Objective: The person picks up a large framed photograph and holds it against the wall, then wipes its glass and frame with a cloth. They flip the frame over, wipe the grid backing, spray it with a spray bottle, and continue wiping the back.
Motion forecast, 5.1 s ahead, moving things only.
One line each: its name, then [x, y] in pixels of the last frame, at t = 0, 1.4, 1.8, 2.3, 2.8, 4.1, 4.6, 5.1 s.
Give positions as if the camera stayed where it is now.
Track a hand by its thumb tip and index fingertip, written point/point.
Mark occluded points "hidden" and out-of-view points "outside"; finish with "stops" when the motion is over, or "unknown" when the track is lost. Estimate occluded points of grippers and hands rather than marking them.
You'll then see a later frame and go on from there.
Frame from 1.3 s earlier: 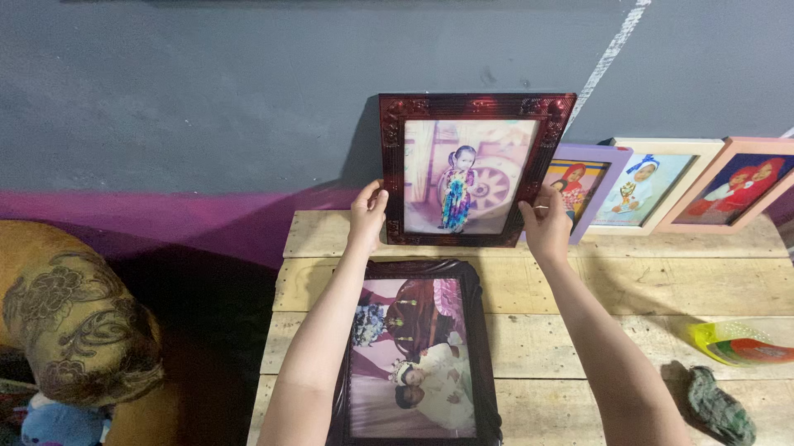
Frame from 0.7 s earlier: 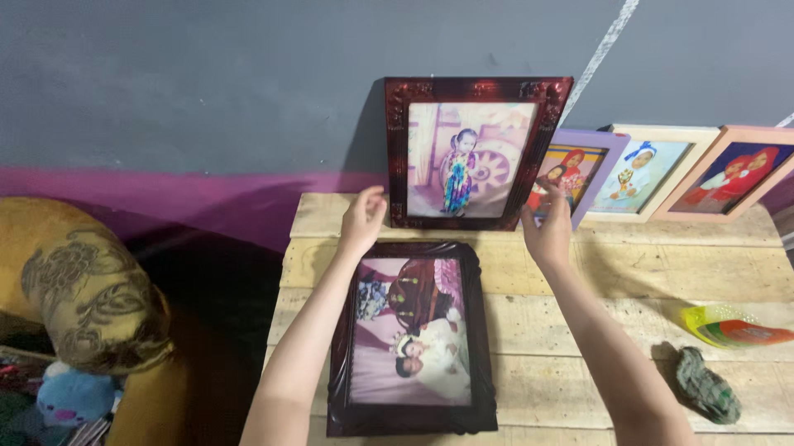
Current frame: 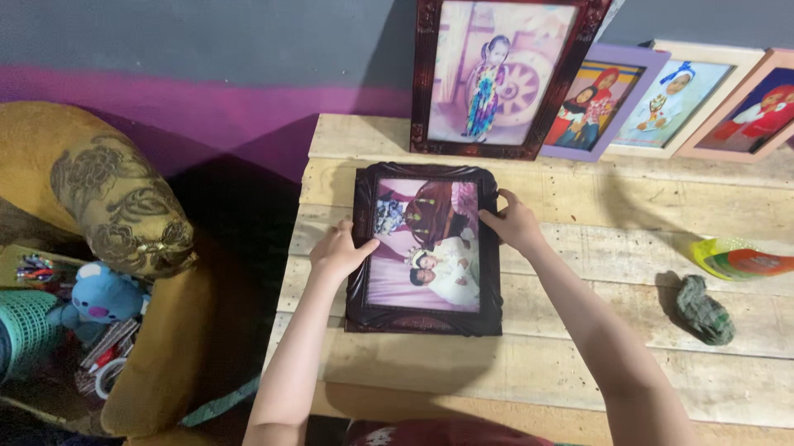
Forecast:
ornate dark framed wedding photo: [426, 245] [466, 264] [499, 236] [608, 139] outside outside outside outside
left hand: [376, 243]/[347, 226] [393, 269]/[371, 254] [406, 199]/[415, 199] [516, 128]/[501, 104] outside outside outside outside
right hand: [482, 215]/[503, 193] [535, 221]/[545, 207] [586, 214]/[583, 215] [721, 140]/[714, 143] outside outside outside outside

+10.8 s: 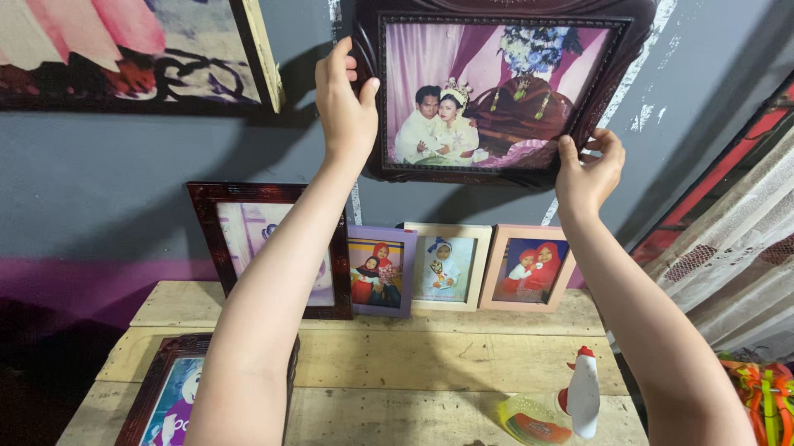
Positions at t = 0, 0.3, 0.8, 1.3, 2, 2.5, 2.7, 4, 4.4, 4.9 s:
ornate dark framed wedding photo: [491, 94] [474, 125] [364, 337] outside outside outside outside outside outside outside
grey-green cloth: hidden outside outside outside [497, 444] outside outside [297, 380] [429, 381] [429, 391]
left hand: [376, 81]/[348, 38] [336, 125]/[299, 79] [245, 370]/[209, 332] outside/[269, 434] outside/[274, 434] outside/[296, 436] outside/[300, 438] outside outside/[297, 444] outside
right hand: [564, 140]/[595, 133] [566, 167]/[598, 158] [490, 341]/[506, 324] outside/[458, 441] outside/[495, 440] outside/[523, 438] outside/[506, 445] [328, 420]/[300, 399] [432, 397]/[431, 373] [432, 404]/[425, 383]

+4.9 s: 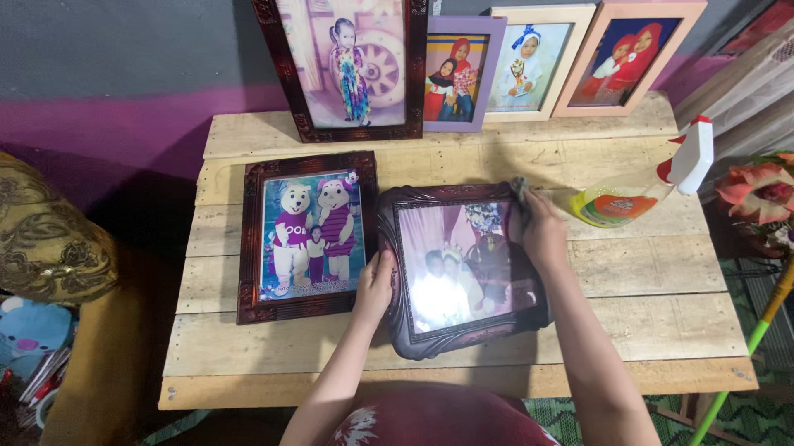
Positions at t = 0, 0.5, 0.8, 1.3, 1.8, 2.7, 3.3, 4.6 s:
ornate dark framed wedding photo: [463, 266] [467, 266] [464, 264] [470, 257] [471, 259] [469, 251] [470, 242] [467, 241]
grey-green cloth: [519, 202] [419, 200] [522, 203] [391, 242] [384, 190] [405, 286] [424, 289] [491, 275]
left hand: [387, 252]/[401, 257] [389, 251]/[404, 258] [386, 251]/[400, 258] [374, 250]/[401, 244] [382, 251]/[402, 243] [364, 241]/[395, 233] [397, 231]/[415, 226] [391, 226]/[403, 219]
right hand: [526, 207]/[520, 188] [443, 232]/[428, 207] [535, 204]/[534, 182] [425, 274]/[401, 250] [426, 222]/[393, 198] [447, 304]/[411, 292] [453, 301]/[427, 293] [513, 308]/[495, 286]

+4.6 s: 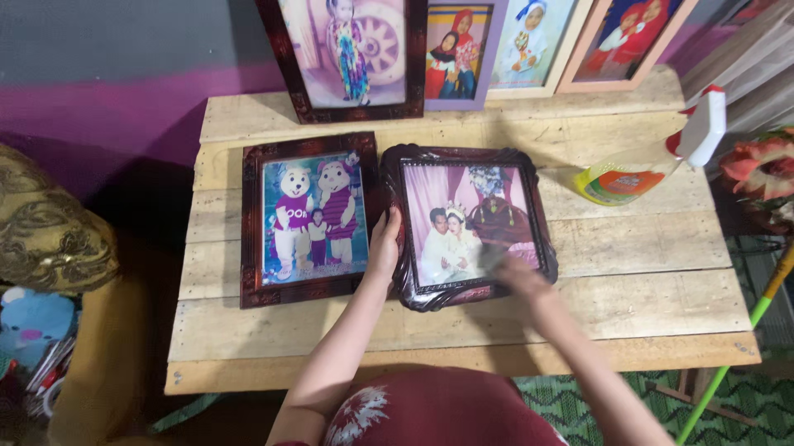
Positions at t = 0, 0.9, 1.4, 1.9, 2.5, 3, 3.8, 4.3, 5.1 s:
grey-green cloth: [494, 258] [438, 292] [495, 261] [539, 225] [557, 256] [558, 124] [491, 138] [561, 140] [569, 145]
left hand: [392, 211]/[403, 205] [388, 211]/[400, 205] [390, 211]/[400, 202] [399, 213]/[408, 210] [393, 219]/[401, 220] [400, 227]/[406, 228] [408, 235]/[414, 234] [406, 235]/[409, 236] [412, 237]/[413, 228]
right hand: [516, 290]/[498, 269] [465, 318]/[447, 300] [519, 299]/[501, 267] [572, 247]/[556, 225] [571, 277]/[557, 255] [575, 159]/[569, 130] [509, 178]/[491, 149] [554, 173]/[551, 143] [559, 171]/[558, 146]

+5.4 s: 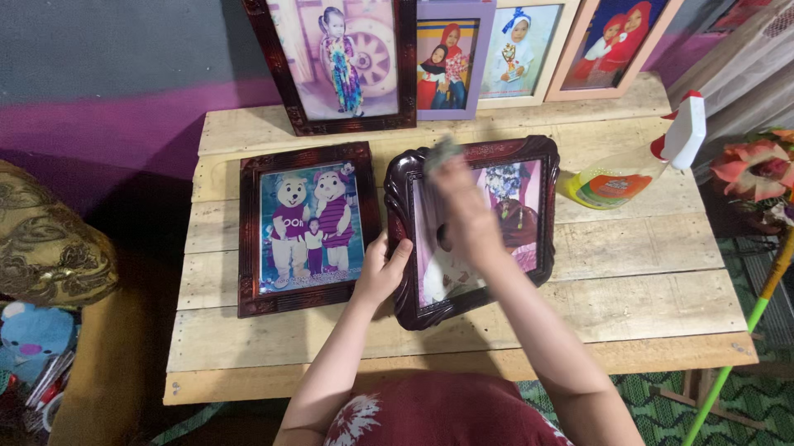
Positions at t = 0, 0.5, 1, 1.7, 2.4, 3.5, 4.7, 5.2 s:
ornate dark framed wedding photo: [474, 229] [469, 229] [460, 226] [456, 227] [453, 226] [459, 221] [464, 225] [467, 228]
grey-green cloth: [443, 156] [413, 151] [400, 271] [430, 266] [443, 269] [531, 242] [557, 193] [412, 158]
left hand: [410, 240]/[412, 233] [400, 243]/[408, 228] [353, 239]/[385, 223] [367, 217]/[386, 218] [378, 213]/[390, 216] [388, 231]/[391, 228] [389, 240]/[396, 232] [394, 242]/[399, 241]
right hand: [462, 196]/[435, 171] [439, 189]/[414, 167] [431, 283]/[406, 272] [469, 295]/[436, 278] [467, 300]/[448, 284] [558, 264]/[544, 245] [576, 196]/[575, 174] [440, 184]/[415, 168]

